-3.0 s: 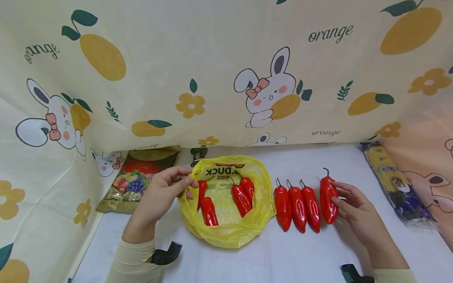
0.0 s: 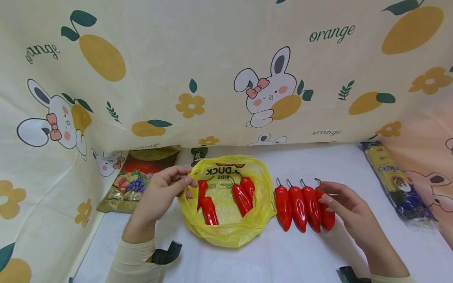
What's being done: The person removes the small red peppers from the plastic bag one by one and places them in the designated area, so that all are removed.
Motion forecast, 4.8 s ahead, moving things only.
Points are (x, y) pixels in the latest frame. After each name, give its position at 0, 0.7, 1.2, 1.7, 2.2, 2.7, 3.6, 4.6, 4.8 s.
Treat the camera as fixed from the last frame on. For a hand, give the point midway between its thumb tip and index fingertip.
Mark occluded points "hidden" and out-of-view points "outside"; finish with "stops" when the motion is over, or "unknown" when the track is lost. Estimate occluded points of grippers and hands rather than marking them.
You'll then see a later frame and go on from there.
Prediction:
small red pepper: (210, 211) (210, 211) (210, 211) (210, 211) (208, 211) (214, 208) (221, 198) (247, 207) (255, 208)
right hand: (325, 190) (273, 200) (243, 197) (214, 197) (206, 211) (212, 206) (220, 189) (249, 196) (257, 197)

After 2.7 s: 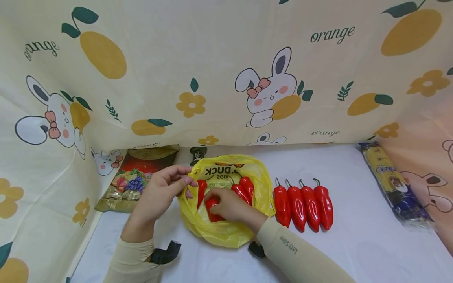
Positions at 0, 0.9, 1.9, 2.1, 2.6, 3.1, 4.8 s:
small red pepper: (214, 208) (221, 198) (247, 207) (255, 208) (275, 204) (300, 198) (339, 205)
right hand: (211, 206) (220, 189) (249, 196) (257, 196) (276, 193) (303, 185) (339, 191)

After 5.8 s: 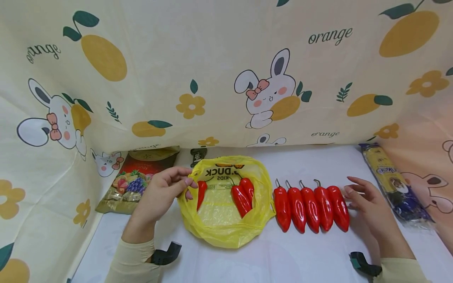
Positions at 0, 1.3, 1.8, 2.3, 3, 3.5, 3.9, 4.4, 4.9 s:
small red pepper: (201, 193) (201, 193) (201, 193) (201, 193) (201, 193) (201, 194) (210, 205) (212, 204) (220, 204)
right hand: (349, 182) (297, 190) (261, 196) (223, 192) (200, 197) (200, 200) (208, 200) (209, 195) (217, 194)

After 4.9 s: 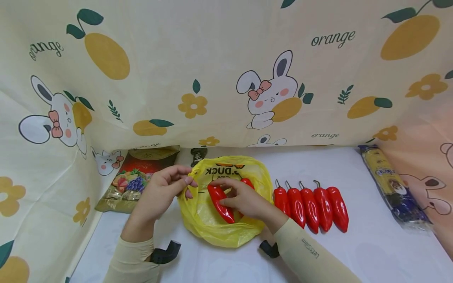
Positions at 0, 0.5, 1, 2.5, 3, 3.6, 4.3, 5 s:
small red pepper: (222, 204) (232, 203) (253, 203) (350, 196) (354, 205) stops
right hand: (218, 194) (230, 193) (254, 194) (353, 183) (358, 190) (356, 194) stops

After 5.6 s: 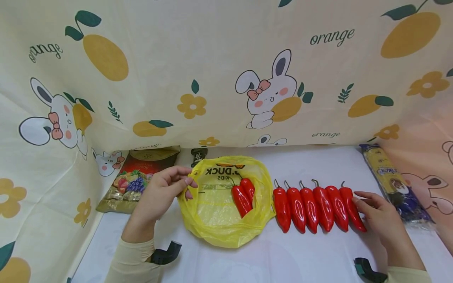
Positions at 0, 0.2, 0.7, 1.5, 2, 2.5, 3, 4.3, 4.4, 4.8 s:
small red pepper: (241, 200) (241, 200) (241, 200) (241, 200) (241, 200) (241, 200) (239, 200) (224, 203) (224, 200) (227, 193)
right hand: (360, 194) (361, 193) (364, 184) (319, 187) (285, 195) (260, 190) (238, 190) (224, 200) (223, 195) (225, 187)

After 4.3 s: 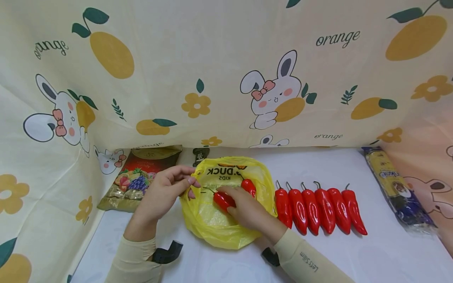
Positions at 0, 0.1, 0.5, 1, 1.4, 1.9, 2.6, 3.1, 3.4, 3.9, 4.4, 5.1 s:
small red pepper: (226, 203) (226, 200) (229, 193) (238, 198) (250, 201) (267, 204) (298, 202) (321, 203) (338, 203) (356, 203) (368, 206) (367, 213)
right hand: (226, 200) (225, 195) (228, 187) (237, 191) (249, 192) (267, 194) (301, 188) (323, 188) (339, 188) (359, 188) (372, 190) (369, 202)

